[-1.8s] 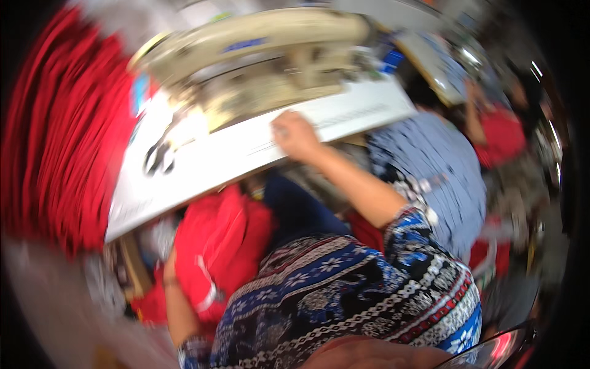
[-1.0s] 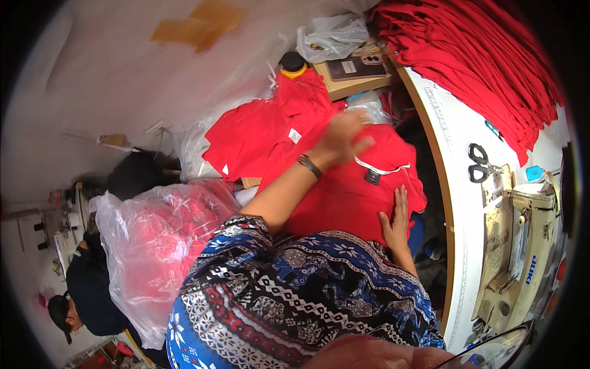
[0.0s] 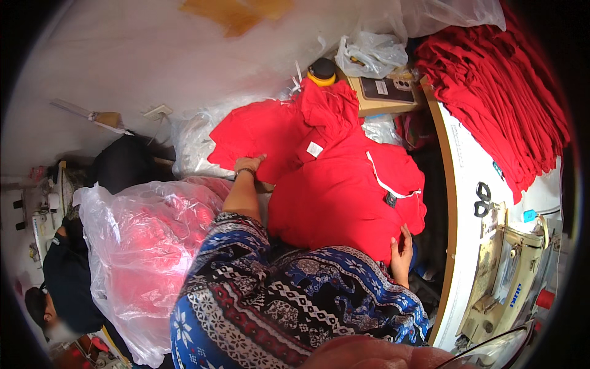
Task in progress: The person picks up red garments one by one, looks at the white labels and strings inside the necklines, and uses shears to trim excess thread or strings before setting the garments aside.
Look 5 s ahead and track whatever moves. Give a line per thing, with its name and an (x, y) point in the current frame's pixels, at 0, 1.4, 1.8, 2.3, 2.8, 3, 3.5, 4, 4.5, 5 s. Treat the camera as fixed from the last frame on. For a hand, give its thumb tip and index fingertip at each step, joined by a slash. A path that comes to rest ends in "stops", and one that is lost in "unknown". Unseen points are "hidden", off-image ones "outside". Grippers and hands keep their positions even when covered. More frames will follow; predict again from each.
red shirt with white neck tape: (254, 138) (298, 123) (296, 129) (262, 126) (425, 241) (388, 222) (437, 230) (412, 232) (439, 262) (467, 287)
left hand: (263, 156)/(242, 164) (290, 130)/(279, 119) (267, 138)/(256, 137) (233, 45)/(242, 48) (375, 269)/(378, 261) (391, 192)/(391, 183) (311, 125)/(300, 120) (362, 166)/(370, 154) (386, 195)/(384, 184) (398, 161)/(386, 138)
right hand: (392, 240)/(400, 227) (391, 234)/(399, 223) (393, 234)/(400, 224) (412, 229)/(416, 220) (428, 233)/(421, 222) (415, 242)/(418, 234) (425, 237)/(427, 236) (397, 196)/(402, 186) (428, 221)/(436, 211) (489, 197)/(493, 184)

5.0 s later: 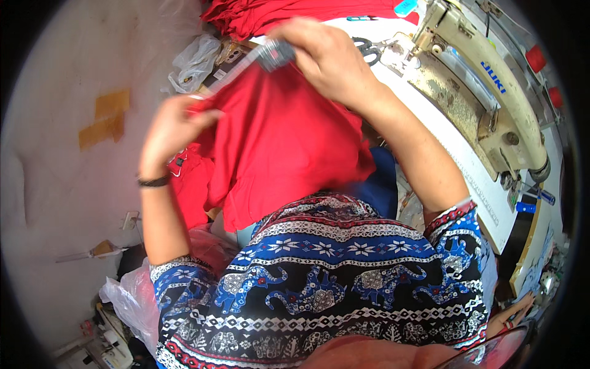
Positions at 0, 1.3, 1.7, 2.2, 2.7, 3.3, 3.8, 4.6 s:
red shirt with white neck tape: (281, 134) (286, 145) (291, 140) (282, 138) (295, 150) (291, 129) (295, 135) (298, 133)
left hand: (220, 115)/(207, 111) (293, 193)/(294, 177) (309, 159)/(312, 154) (301, 154)/(303, 153) (289, 174)/(289, 173) (301, 162)/(304, 153) (291, 158)/(289, 154) (295, 158)/(278, 146)
right hand: (291, 47)/(272, 38) (314, 156)/(312, 153) (318, 163)/(314, 150) (313, 164)/(311, 155) (331, 151)/(325, 167) (309, 142)/(308, 138) (305, 157)/(302, 146) (307, 154)/(304, 148)

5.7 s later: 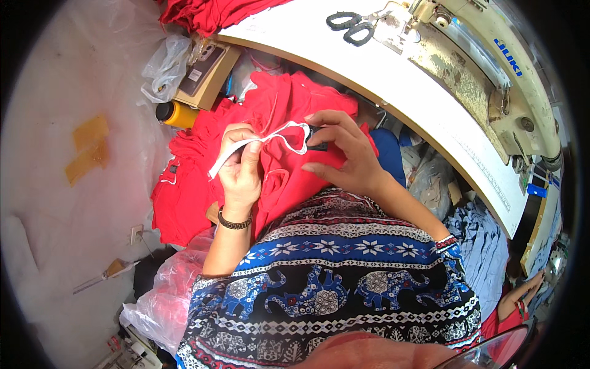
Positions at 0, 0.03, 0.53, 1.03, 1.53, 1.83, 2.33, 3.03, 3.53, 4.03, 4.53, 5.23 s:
red shirt with white neck tape: (286, 152) (285, 150) (301, 147) (299, 131) (304, 134) (311, 149) (308, 153) (304, 154) (313, 148) (314, 149) (314, 153) (305, 150)
left hand: (263, 143)/(259, 140) (257, 140)/(253, 137) (281, 172)/(271, 168) (320, 158)/(318, 148) (318, 150)/(317, 146) (307, 138)/(307, 133) (315, 143)/(314, 126) (302, 132)/(303, 130) (311, 131)/(311, 128) (319, 131)/(316, 113) (319, 148)/(317, 127) (310, 158)/(309, 149)
right hand: (307, 164)/(308, 144) (306, 165)/(308, 145) (357, 181)/(367, 165) (308, 164)/(295, 127) (324, 157)/(324, 143) (321, 150)/(321, 142) (323, 150)/(317, 143) (313, 147)/(310, 143) (322, 138)/(316, 139) (324, 139)/(317, 137) (327, 144)/(328, 124) (323, 160)/(318, 133)

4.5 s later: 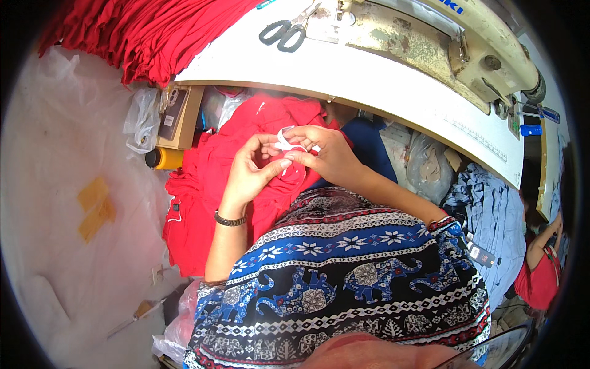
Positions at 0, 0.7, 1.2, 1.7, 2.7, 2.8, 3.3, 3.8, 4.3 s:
black-handled shears: (290, 28) (290, 28) (290, 28) (290, 28) (290, 28) (290, 28) (290, 28) (252, 77) (255, 194)
red shirt with white neck tape: (281, 166) (272, 166) (275, 174) (275, 176) (279, 176) (280, 172) (281, 155) (272, 170) (263, 167)
left hand: (286, 161)/(279, 141) (280, 171)/(276, 164) (271, 162)/(269, 154) (274, 165)/(271, 161) (280, 154)/(267, 140) (280, 152)/(268, 138) (284, 54)/(274, 41) (238, 94)/(232, 87) (251, 225)/(245, 207)
right hand: (290, 155)/(286, 137) (290, 170)/(277, 148) (287, 169)/(281, 154) (287, 169)/(282, 154) (292, 169)/(286, 155) (288, 162)/(282, 152) (300, 137)/(296, 136) (306, 138)/(301, 139) (293, 150)/(288, 151)

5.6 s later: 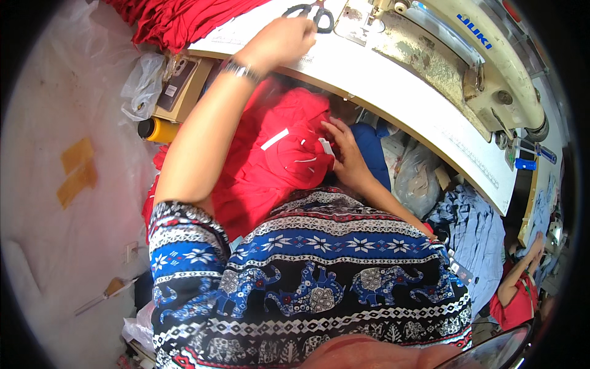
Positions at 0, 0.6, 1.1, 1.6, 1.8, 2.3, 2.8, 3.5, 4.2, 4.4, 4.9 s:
red shirt with white neck tape: (281, 152) (260, 143) (207, 143) (148, 90) (251, 200) (230, 172) (256, 113) stops
red shirt with white neck tape: (167, 214) (167, 214) (167, 214) (167, 214) (167, 214) (167, 214) (167, 214) (145, 231) (207, 187) (227, 180) (245, 184)
left hand: (314, 40)/(306, 33) (271, 173)/(268, 151) (111, 172)/(102, 133) (45, 213)/(34, 192) (157, 279)/(162, 264) (235, 233)/(239, 210) (204, 198)/(199, 195) (191, 202)/(195, 199) (293, 205)/(294, 184) (313, 189)/(303, 174) (254, 165)/(256, 139)
right hand: (326, 151)/(323, 123) (325, 122)/(323, 120) (292, 67)/(278, 42) unknown

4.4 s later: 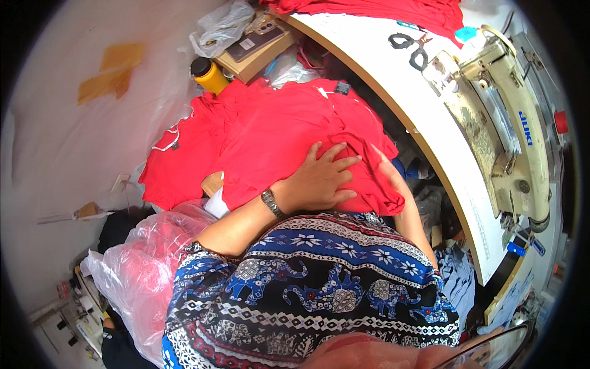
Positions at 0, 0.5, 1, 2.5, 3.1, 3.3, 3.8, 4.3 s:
red shirt with white neck tape: (290, 148) (317, 159) (327, 150) (314, 158) (325, 156) (332, 157) stops
left hand: (349, 193)/(345, 176) (307, 148)/(320, 126) (268, 155)/(276, 137) (286, 170)/(286, 160) (330, 152)/(332, 137) (331, 148)/(333, 134) (330, 149)/(334, 141) (333, 153)/(335, 150)
right hand: (382, 160)/(364, 144) (357, 141)/(361, 130) (433, 141)/(426, 135) (361, 159)/(359, 145) (352, 156)/(352, 147) (344, 156)/(346, 150) (345, 154)/(343, 150) (344, 159)/(345, 153)

